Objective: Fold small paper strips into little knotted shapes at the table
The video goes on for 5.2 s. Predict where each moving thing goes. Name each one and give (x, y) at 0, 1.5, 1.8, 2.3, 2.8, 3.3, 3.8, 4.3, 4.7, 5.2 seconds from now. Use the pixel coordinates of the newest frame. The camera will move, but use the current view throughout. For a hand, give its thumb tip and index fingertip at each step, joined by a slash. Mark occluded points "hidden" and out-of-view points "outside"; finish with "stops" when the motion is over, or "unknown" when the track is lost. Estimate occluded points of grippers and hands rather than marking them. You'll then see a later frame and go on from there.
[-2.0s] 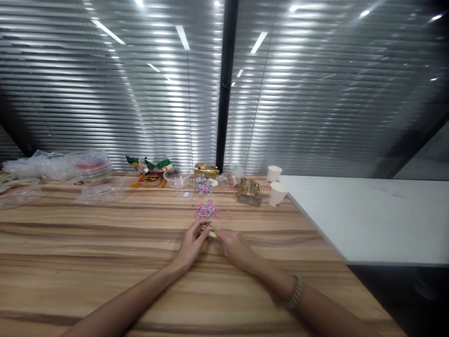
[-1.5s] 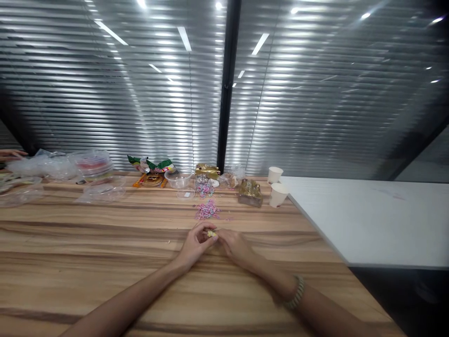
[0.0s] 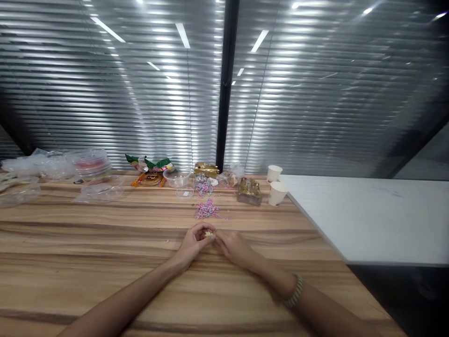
left hand: (216, 236)/(214, 231) (215, 234)/(212, 227) (211, 229)/(211, 225) (211, 228)/(211, 225) (211, 229)/(210, 225) (212, 229)/(210, 225) (212, 229)/(210, 225) (211, 229)/(211, 226) (211, 229)/(211, 226) (214, 232)/(214, 229)

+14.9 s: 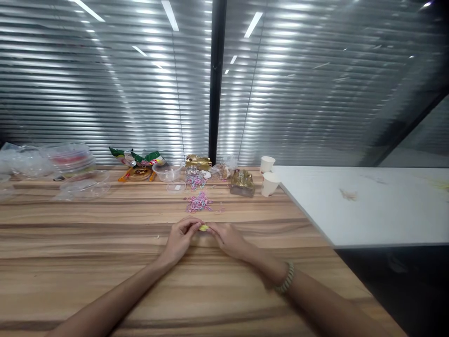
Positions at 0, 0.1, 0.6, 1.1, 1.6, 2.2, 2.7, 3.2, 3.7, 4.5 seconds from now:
yellow paper strip bundle: (203, 227) (203, 226) (202, 223) (210, 228) (199, 216) (198, 228) (197, 224) (199, 226) (211, 235) (209, 228)
thin pale rubber band: hidden hidden hidden hidden hidden (207, 228) (213, 236) (211, 225) (209, 230) hidden
left hand: (201, 224)/(203, 224) (200, 223)/(202, 224) (204, 225)/(202, 218) (207, 233)/(212, 230) (200, 221)/(202, 224) (208, 230)/(206, 234) (205, 227)/(204, 230) (204, 226)/(208, 232) (209, 235)/(210, 246) (199, 234)/(208, 232)
right hand: (208, 230)/(204, 231) (208, 230)/(205, 233) (209, 224)/(208, 234) (208, 233)/(210, 231) (218, 213)/(219, 214) (206, 229)/(207, 230) (215, 235)/(214, 238) (212, 232)/(207, 224) (211, 237)/(206, 229) (209, 225)/(214, 235)

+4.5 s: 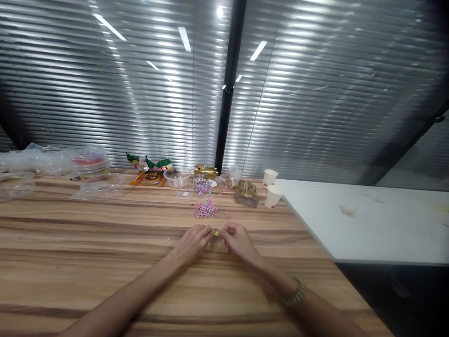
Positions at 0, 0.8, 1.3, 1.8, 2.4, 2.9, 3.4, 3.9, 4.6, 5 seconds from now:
beige paper strip bundle: (347, 212) (347, 212) (341, 211) (336, 210) (268, 231) (208, 225) (211, 228) (211, 228) (214, 228) (214, 231)
right hand: (218, 230)/(222, 240) (295, 214)/(290, 213) unknown

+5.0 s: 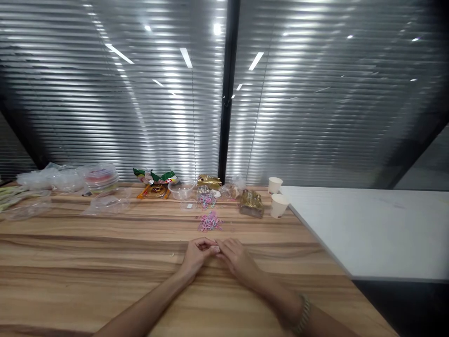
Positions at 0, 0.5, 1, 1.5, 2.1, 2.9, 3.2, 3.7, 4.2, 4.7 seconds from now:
beige paper strip bundle: (217, 246) (220, 241) (226, 237) (226, 242) (228, 241) (230, 238) (228, 241) (221, 240) stops
small pink band: hidden hidden (202, 232) (217, 247) (216, 244) (224, 250) (219, 245) (217, 243) (221, 246) (224, 247)
left hand: (219, 249)/(217, 246) (202, 231)/(206, 227) (205, 232)/(204, 235) (216, 245)/(217, 250) (212, 240)/(213, 242) (223, 249)/(227, 251) (219, 245)/(222, 240) (218, 246)/(218, 234) (222, 247)/(225, 253) (224, 251)/(224, 260)
right hand: (218, 256)/(213, 244) (230, 251)/(218, 245) (226, 243)/(224, 245) (221, 248)/(225, 252) (222, 246)/(226, 252) (225, 242)/(227, 248) (222, 244)/(225, 250) (223, 245)/(217, 250) (225, 245)/(223, 255) (227, 240)/(226, 253)

